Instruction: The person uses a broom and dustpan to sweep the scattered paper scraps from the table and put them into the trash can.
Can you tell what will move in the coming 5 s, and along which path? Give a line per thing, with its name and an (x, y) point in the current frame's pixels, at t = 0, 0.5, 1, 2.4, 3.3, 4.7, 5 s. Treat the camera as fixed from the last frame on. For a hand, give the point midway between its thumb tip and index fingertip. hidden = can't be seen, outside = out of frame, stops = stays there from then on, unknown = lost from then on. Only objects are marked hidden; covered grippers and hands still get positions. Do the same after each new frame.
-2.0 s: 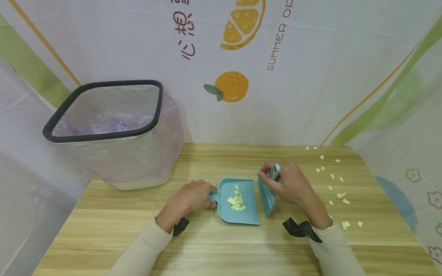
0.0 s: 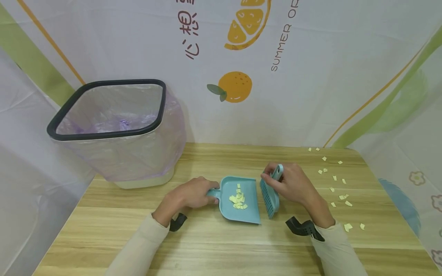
light blue dustpan: (238, 199) (237, 195) (236, 192) (236, 188) (235, 180) (231, 153) (229, 143)
pile of yellow paper scraps: (238, 199) (237, 195) (236, 193) (235, 189) (235, 181) (232, 154) (230, 145)
left hand: (216, 197) (213, 192) (211, 190) (209, 188) (209, 180) (200, 155) (194, 149)

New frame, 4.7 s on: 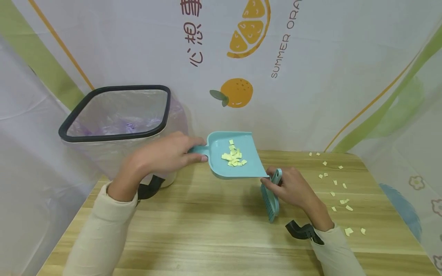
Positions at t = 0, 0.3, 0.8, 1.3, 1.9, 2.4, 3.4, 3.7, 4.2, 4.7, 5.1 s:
light blue dustpan: (233, 155) (231, 146) (212, 125) (175, 108) (137, 105) (116, 101) (118, 100) (114, 96) (108, 88) (122, 92) (147, 101)
pile of yellow paper scraps: (233, 156) (232, 147) (214, 127) (178, 110) (142, 106) (120, 103) hidden hidden hidden hidden hidden
left hand: (203, 157) (197, 151) (177, 132) (142, 118) (101, 108) (76, 105) (74, 99) (72, 97) (66, 103) (82, 106) (106, 111)

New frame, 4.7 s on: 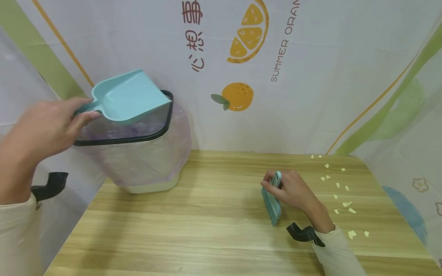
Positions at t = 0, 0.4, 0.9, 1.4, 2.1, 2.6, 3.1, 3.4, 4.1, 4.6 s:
light blue dustpan: (127, 97) (150, 106) (177, 117) (206, 142) (228, 176) (233, 190) (236, 199) (236, 202) stops
left hand: (89, 111) (112, 115) (140, 131) (170, 151) (197, 177) (204, 187) (211, 195) (212, 197) (213, 204) (213, 205)

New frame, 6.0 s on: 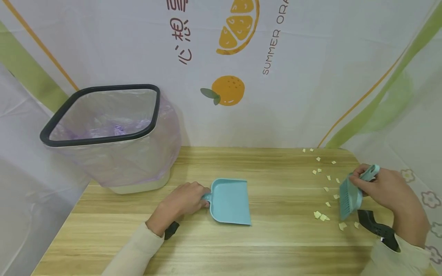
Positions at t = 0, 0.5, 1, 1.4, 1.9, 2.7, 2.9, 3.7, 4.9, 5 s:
light blue hand brush: (352, 194) (359, 202) (367, 210) (347, 204) (328, 196) (323, 188) (331, 184) (344, 167) (318, 180) (316, 182)
pile of yellow paper scraps: (329, 206) (331, 205) (331, 205) (329, 206) (317, 210) (303, 201) stops

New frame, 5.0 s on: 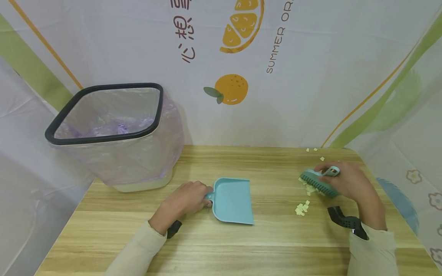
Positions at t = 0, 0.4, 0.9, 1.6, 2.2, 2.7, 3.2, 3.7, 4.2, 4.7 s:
light blue hand brush: (320, 182) (313, 188) (323, 192) (309, 193) (311, 181) (304, 181) (299, 187) (309, 187) (308, 192) (301, 192)
pile of yellow paper scraps: (305, 200) (302, 202) (301, 202) (296, 201) (290, 197) (290, 197) (288, 198) stops
right hand: (315, 176) (305, 181) (315, 181) (301, 181) (303, 172) (296, 176) (292, 182) (299, 177) (299, 178) (293, 177)

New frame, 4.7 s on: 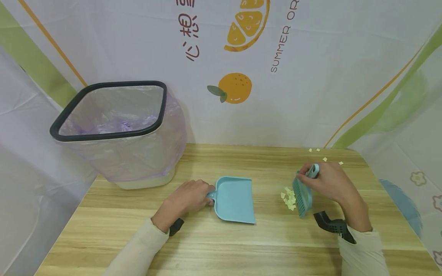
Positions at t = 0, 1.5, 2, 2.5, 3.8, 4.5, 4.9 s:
light blue hand brush: (304, 192) (290, 193) (282, 193) (278, 193) (264, 194) (257, 194) (248, 193)
pile of yellow paper scraps: (289, 199) (280, 200) (272, 199) (268, 199) (257, 200) (252, 201) (241, 200)
right hand: (296, 177) (280, 177) (274, 177) (270, 178) (253, 179) (242, 180) (237, 179)

